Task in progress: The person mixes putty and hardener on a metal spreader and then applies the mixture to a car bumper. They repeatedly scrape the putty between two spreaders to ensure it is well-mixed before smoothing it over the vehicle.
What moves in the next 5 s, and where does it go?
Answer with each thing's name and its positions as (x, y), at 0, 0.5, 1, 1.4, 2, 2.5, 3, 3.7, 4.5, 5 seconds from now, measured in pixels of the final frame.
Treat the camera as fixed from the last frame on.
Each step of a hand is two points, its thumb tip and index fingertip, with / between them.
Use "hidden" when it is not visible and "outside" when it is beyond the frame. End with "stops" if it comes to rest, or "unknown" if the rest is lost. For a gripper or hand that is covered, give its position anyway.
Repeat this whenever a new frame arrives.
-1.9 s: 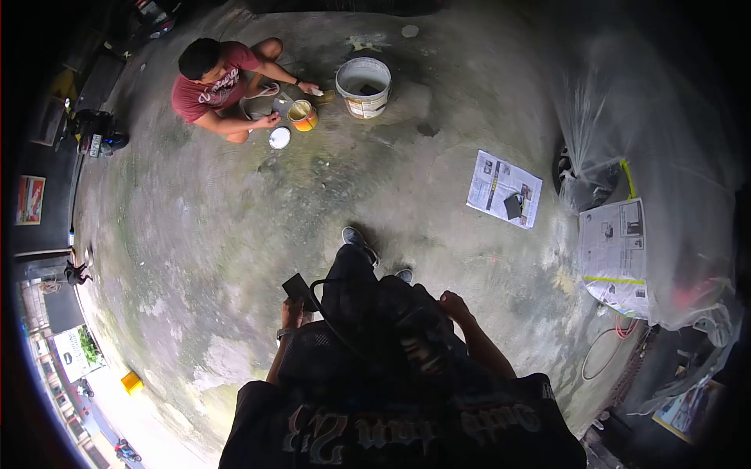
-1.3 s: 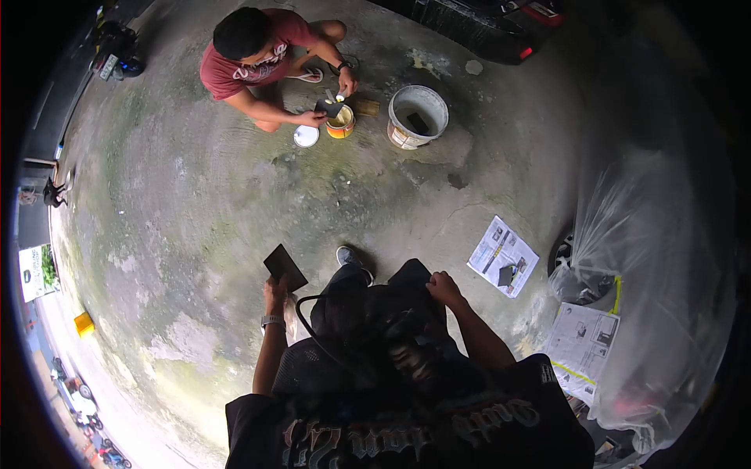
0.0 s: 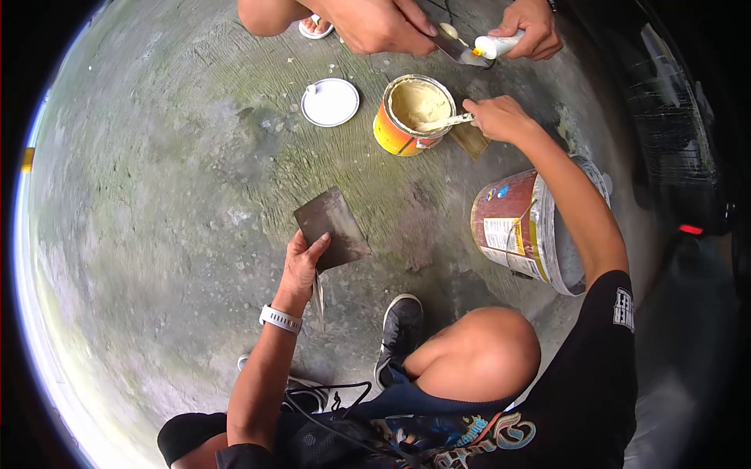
rectangular metal spreader: (332, 229) (353, 198) (391, 152) (382, 177) (381, 189) (393, 194) (353, 203) (244, 250) (232, 241) (249, 239)
rectangular metal spreader: (319, 299) (345, 268) (367, 211) (359, 248) (353, 260) (364, 262) (321, 275) (250, 319) (256, 310) (272, 316)
putty-coated stirring stick: (449, 121) (466, 119) (453, 153) (448, 160) (456, 178) (465, 167) (477, 129) (466, 129) stops
white hardener tube: (498, 46) (498, 46) (498, 46) (498, 46) (498, 46) (498, 46) (498, 46) (346, 87) (267, 212) (293, 221)
left hand: (327, 232)/(329, 221) (342, 196)/(342, 193) (371, 147)/(371, 145) (362, 172)/(364, 166) (363, 182)/(372, 170) (378, 188)/(382, 173) (341, 199)/(346, 186) (231, 256)/(235, 249) (223, 249)/(226, 237) (238, 246)/(244, 230)
right hand: (475, 119)/(472, 109) (483, 130)/(487, 124) (493, 179)/(493, 177) (489, 187)/(492, 170) (506, 204)/(508, 187) (523, 197)/(525, 179) (513, 143)/(515, 129) (329, 101)/(327, 96) (265, 221)/(265, 202) (296, 228)/(301, 208)

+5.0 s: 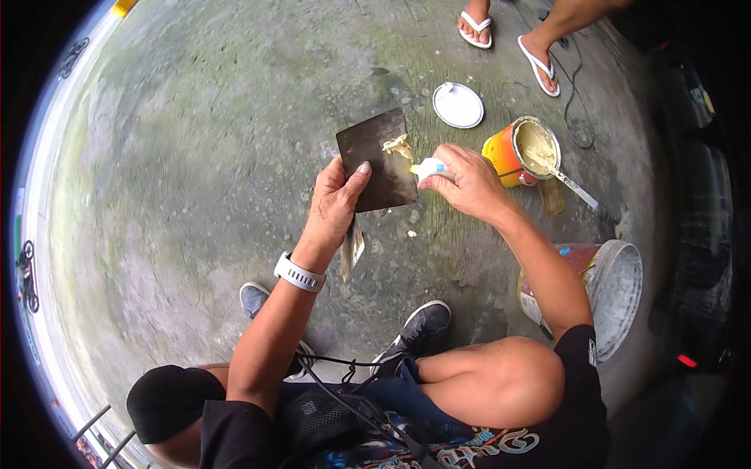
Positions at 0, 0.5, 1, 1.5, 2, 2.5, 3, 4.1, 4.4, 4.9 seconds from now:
rectangular metal spreader: (378, 161) (372, 164) (365, 167) (368, 165) (379, 166) (376, 165) (376, 165) (306, 136) (112, 83) hidden
rectangular metal spreader: (352, 246) (350, 252) (343, 254) (342, 254) (346, 260) (348, 258) (346, 255) (279, 222) (65, 250) hidden
white hardener tube: (432, 169) (423, 172) (408, 176) (420, 173) (432, 178) (431, 178) (427, 178) (446, 134) (438, 129) (438, 129)
left hand: (367, 159)/(374, 151) (362, 163)/(369, 153) (349, 173)/(353, 159) (356, 165)/(362, 149) (370, 166)/(374, 152) (367, 167)/(371, 150) (366, 167)/(368, 151) (287, 134)/(294, 126) (86, 107)/(117, 87) unknown
right hand: (423, 179)/(437, 164) (417, 182)/(433, 169) (408, 180)/(423, 171) (408, 185)/(429, 169) (419, 189)/(441, 173) (417, 192)/(440, 174) (422, 187)/(438, 174) (418, 140)/(451, 114) (85, 373)/(109, 133) unknown

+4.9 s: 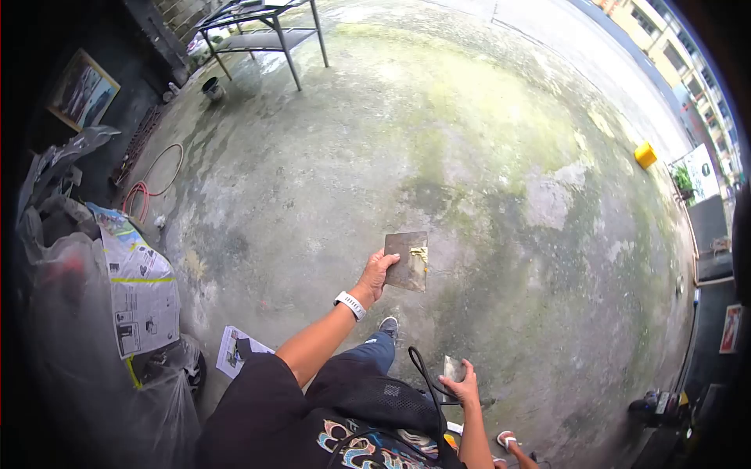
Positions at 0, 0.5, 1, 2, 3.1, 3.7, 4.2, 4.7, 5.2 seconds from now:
rectangular metal spreader: (406, 260) (244, 280) (252, 230) (178, 214) (183, 215) stops
rectangular metal spreader: (452, 371) (469, 261) (312, 116) (175, 205) (189, 200) (188, 205) (187, 200) (194, 206) (187, 200)
left hand: (398, 250)/(404, 243) (236, 281)/(239, 283) (245, 236)/(248, 234) (174, 216)/(173, 218) (181, 219)/(177, 219) (183, 220)/(181, 221) stops
right hand: (437, 376)/(463, 357) (461, 260)/(460, 253) (313, 113)/(303, 117) (179, 201)/(171, 209) (192, 198)/(185, 203) (192, 204)/(187, 211) (192, 199)/(185, 205) (196, 204)/(191, 211) (193, 199)/(186, 205)

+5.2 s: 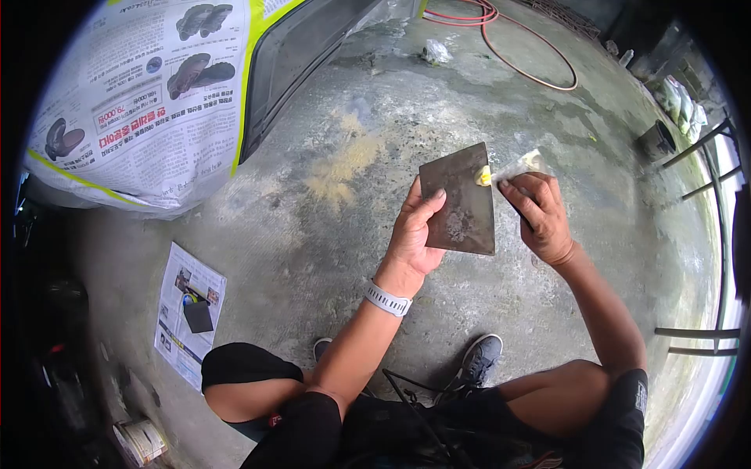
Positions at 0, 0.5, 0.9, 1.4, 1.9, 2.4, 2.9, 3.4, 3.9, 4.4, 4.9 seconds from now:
rectangular metal spreader: (459, 200) (456, 196) (464, 199) (451, 186) (459, 195) (459, 194) (458, 196) (463, 197) (445, 183) (465, 202) (463, 196)
rectangular metal spreader: (519, 181) (505, 195) (537, 173) (502, 225) (536, 175) (528, 199) (519, 206) (537, 177) (496, 232) (518, 185) (530, 191)
left hand: (445, 188)/(445, 162) (445, 183)/(440, 159) (452, 189)/(449, 162) (443, 185)/(434, 160) (443, 185)/(439, 155) (445, 185)/(429, 156) (447, 182)/(436, 156) (446, 186)/(444, 157) (435, 183)/(422, 154) (448, 191)/(449, 164) (448, 186)/(438, 160)
right hand: (519, 202)/(500, 180) (512, 216)/(486, 195) (536, 186)/(522, 159) (517, 230)/(486, 211) (536, 193)/(516, 168) (523, 213)/(493, 192) (513, 226)/(484, 207) (535, 190)/(516, 169) (511, 236)/(481, 223) (513, 213)/(498, 190) (527, 208)/(499, 185)

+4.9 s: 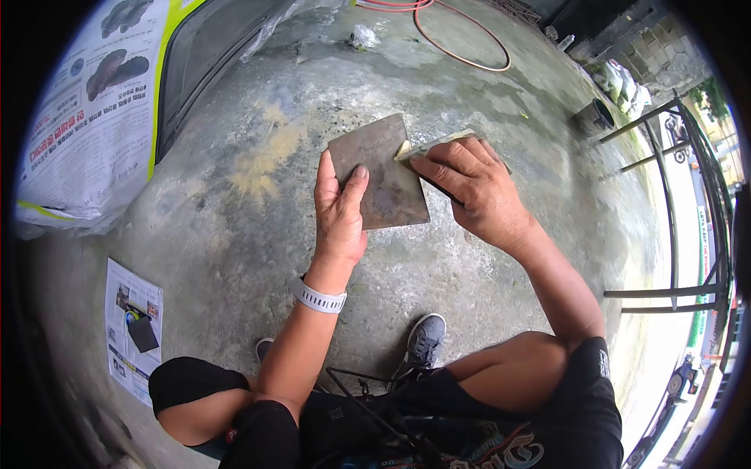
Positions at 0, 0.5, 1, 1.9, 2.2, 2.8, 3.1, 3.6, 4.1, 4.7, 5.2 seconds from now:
rectangular metal spreader: (379, 174) (378, 177) (381, 176) (373, 176) (375, 170) (380, 177) (388, 183) (357, 162) (378, 186) (375, 179) (374, 179)
rectangular metal spreader: (452, 162) (447, 172) (461, 141) (443, 142) (444, 144) (434, 144) (431, 150) (435, 183) (426, 168) (449, 172) (438, 164)
left hand: (362, 163)/(352, 139) (367, 164)/(352, 137) (365, 165)/(359, 139) (353, 165)/(349, 137) (358, 161)/(350, 133) (360, 164)/(354, 137) (377, 170)/(376, 144) (346, 158)/(332, 129) (364, 173)/(363, 144) (365, 166)/(349, 140) (363, 166)/(349, 141)
right hand: (450, 180)/(417, 158) (440, 192)/(404, 173) (462, 159)/(439, 133) (443, 173)/(416, 153) (452, 162)/(420, 139) (436, 177)/(410, 156) (438, 170)/(410, 145) (447, 202)/(403, 179) (421, 204)/(399, 183) (449, 196)/(413, 169) (443, 192)/(407, 165)

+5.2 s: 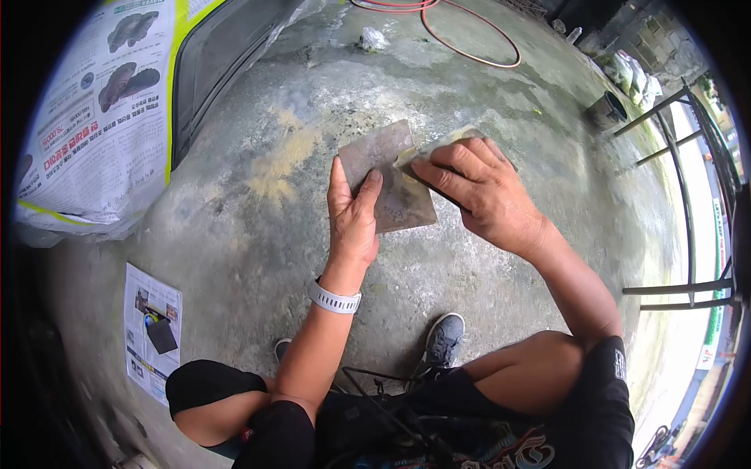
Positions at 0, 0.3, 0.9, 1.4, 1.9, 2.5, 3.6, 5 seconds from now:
rectangular metal spreader: (387, 178) (386, 177) (394, 179) (361, 161) (390, 176) (392, 179) (381, 180) (394, 182)
rectangular metal spreader: (449, 162) (452, 174) (452, 148) (444, 187) (470, 139) (467, 165) (444, 185) (458, 165)
left hand: (376, 166)/(361, 142) (375, 167)/(354, 142) (383, 168)/(372, 141) (352, 159)/(341, 142) (374, 165)/(363, 141) (382, 166)/(369, 142) (372, 174)/(362, 150) (382, 170)/(371, 143)
right hand: (456, 190)/(418, 164) (453, 204)/(412, 182) (460, 161)/(432, 138) (456, 200)/(416, 183) (474, 163)/(448, 134) (463, 186)/(425, 164) (443, 211)/(409, 192) (462, 197)/(429, 174)

